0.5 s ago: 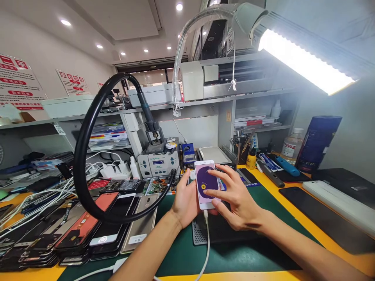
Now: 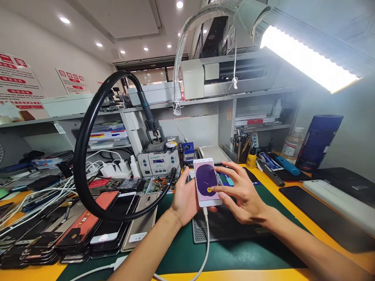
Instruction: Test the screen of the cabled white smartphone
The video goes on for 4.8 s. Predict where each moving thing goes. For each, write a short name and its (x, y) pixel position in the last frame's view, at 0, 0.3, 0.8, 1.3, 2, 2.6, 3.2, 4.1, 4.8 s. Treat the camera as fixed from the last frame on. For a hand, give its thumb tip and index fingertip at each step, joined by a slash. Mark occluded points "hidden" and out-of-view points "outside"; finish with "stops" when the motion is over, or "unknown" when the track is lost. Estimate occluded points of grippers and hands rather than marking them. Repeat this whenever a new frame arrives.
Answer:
white smartphone with charging cable: (207, 183) (208, 184) (212, 186) (214, 189) (215, 190) (214, 189) (211, 186) (207, 182) (205, 180)
left hand: (190, 167)/(213, 170) (192, 167)/(215, 170) (198, 171)/(220, 176) (199, 171)/(223, 177) (200, 172)/(222, 175) (198, 172)/(220, 176) (194, 169)/(217, 172) (190, 167)/(213, 169) (187, 165)/(210, 166)
right hand: (222, 195)/(212, 191) (225, 188)/(213, 181) (226, 182)/(216, 172) (222, 184)/(213, 172) (215, 189)/(206, 175) (215, 192)/(205, 180) (214, 198)/(201, 187) (212, 204)/(200, 196) (214, 205)/(201, 200)

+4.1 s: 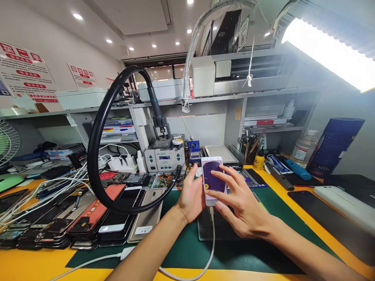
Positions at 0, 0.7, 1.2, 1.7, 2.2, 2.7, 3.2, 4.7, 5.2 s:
white smartphone with charging cable: (214, 181) (212, 179) (211, 177) (210, 176) (209, 175) (210, 175) (211, 176) (218, 182) (220, 184)
left hand: (197, 165)/(221, 168) (195, 163)/(218, 165) (194, 162)/(217, 164) (193, 161)/(217, 163) (192, 161)/(218, 164) (192, 160)/(217, 163) (193, 161)/(221, 167) (202, 166)/(224, 170) (204, 166)/(228, 172)
right hand: (219, 204)/(207, 194) (221, 205)/(208, 198) (224, 202)/(211, 197) (229, 200)/(215, 195) (234, 197)/(220, 193) (237, 196)/(222, 193) (238, 192)/(224, 187) (239, 183)/(226, 170) (239, 181)/(227, 168)

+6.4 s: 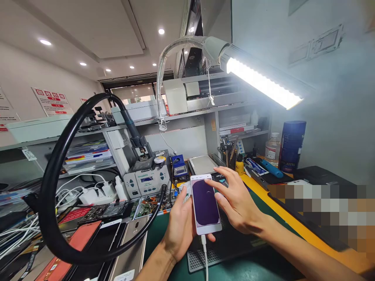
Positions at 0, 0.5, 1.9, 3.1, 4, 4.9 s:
white smartphone with charging cable: (206, 204) (207, 204) (207, 204) (205, 204) (200, 200) (194, 195)
left hand: (188, 186)/(212, 187) (190, 188)/(213, 189) (190, 188)/(211, 186) (189, 188)/(209, 185) (182, 185)/(206, 182) (174, 182)/(199, 179)

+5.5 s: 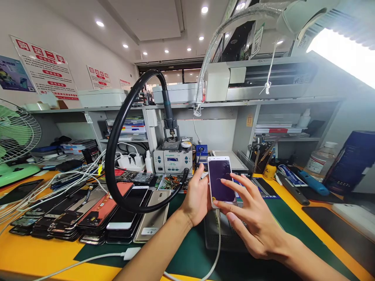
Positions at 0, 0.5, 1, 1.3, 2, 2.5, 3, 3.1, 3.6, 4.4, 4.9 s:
right hand: (232, 216)/(216, 205) (236, 215)/(220, 205) (241, 214)/(223, 203) (245, 213)/(228, 203) (252, 211)/(234, 202) (252, 206)/(235, 197) (248, 198)/(233, 187) (247, 197)/(233, 186) (249, 199)/(233, 189) (251, 211)/(235, 203) (248, 212)/(233, 204)

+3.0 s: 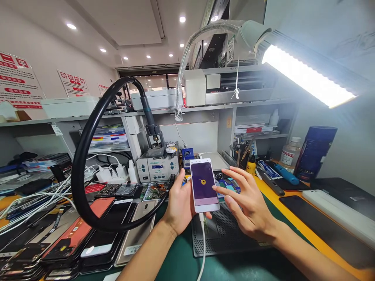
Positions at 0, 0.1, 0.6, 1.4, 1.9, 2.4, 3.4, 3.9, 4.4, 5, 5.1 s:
white smartphone with charging cable: (204, 185) (204, 185) (204, 186) (201, 184) (201, 183) (200, 183) (205, 185) (209, 187) (212, 191) (215, 194) (215, 194)
left hand: (187, 169)/(212, 173) (188, 170)/(213, 173) (187, 170)/(212, 173) (184, 168)/(209, 171) (184, 168)/(209, 171) (184, 169)/(207, 170) (188, 170)/(212, 172) (191, 172)/(217, 176) (195, 174)/(219, 177) (198, 176)/(224, 182) (198, 176)/(224, 182)
right hand: (229, 198)/(215, 189) (229, 197)/(215, 188) (230, 199)/(215, 191) (232, 210)/(218, 205) (230, 212)/(216, 206) (224, 214)/(210, 206) (222, 202)/(208, 192) (225, 193)/(213, 182) (229, 187)/(217, 176) (232, 184)/(221, 172) (232, 183)/(221, 172)

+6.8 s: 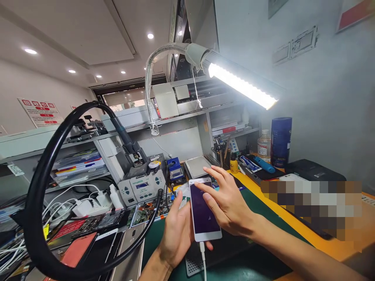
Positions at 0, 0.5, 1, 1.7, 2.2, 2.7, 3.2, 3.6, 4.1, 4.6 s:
white smartphone with charging cable: (205, 208) (206, 209) (206, 210) (206, 209) (205, 209) (202, 207) (200, 206) (193, 201) (185, 196) (186, 196)
left hand: (185, 192)/(212, 192) (186, 192)/(212, 191) (186, 192)/(212, 191) (186, 192)/(212, 191) (185, 191)/(209, 189) (183, 190)/(205, 187) (180, 189)/(204, 187) (172, 186)/(199, 184) (164, 184)/(192, 183) (165, 185)/(192, 184)

